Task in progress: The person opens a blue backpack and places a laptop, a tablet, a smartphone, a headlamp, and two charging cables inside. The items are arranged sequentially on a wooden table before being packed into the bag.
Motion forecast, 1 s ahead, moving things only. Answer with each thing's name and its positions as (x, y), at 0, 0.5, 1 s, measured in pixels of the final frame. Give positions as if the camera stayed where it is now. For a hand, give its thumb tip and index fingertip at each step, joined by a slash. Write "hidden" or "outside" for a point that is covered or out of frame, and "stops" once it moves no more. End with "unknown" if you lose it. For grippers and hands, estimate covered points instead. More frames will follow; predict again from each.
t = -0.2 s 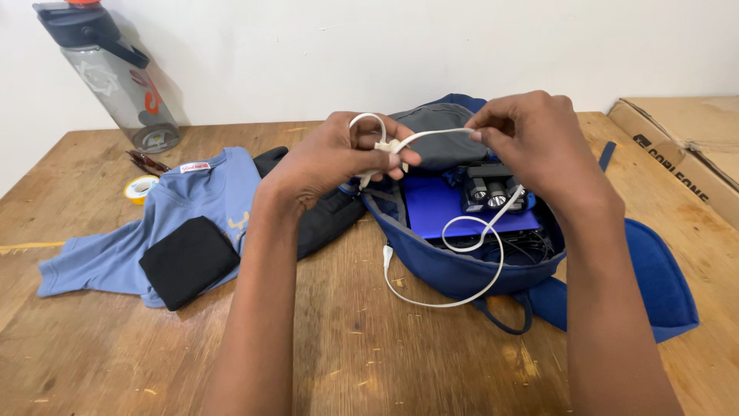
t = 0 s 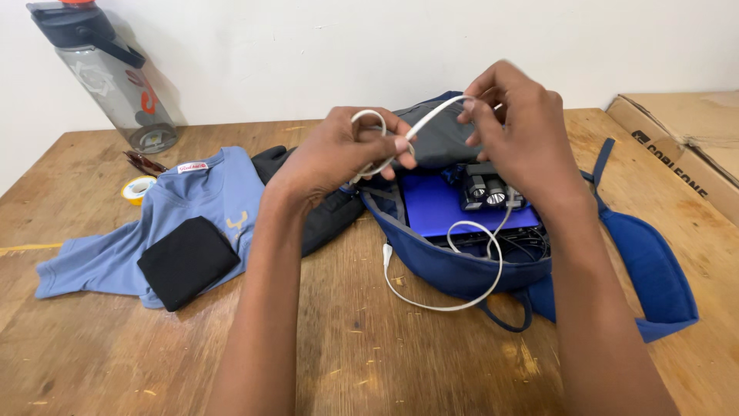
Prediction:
left hand: (403, 144)/(410, 143) (438, 176)/(412, 172) (413, 107)/(432, 162)
right hand: (469, 105)/(469, 101) (452, 118)/(451, 130) (445, 125)/(442, 126)

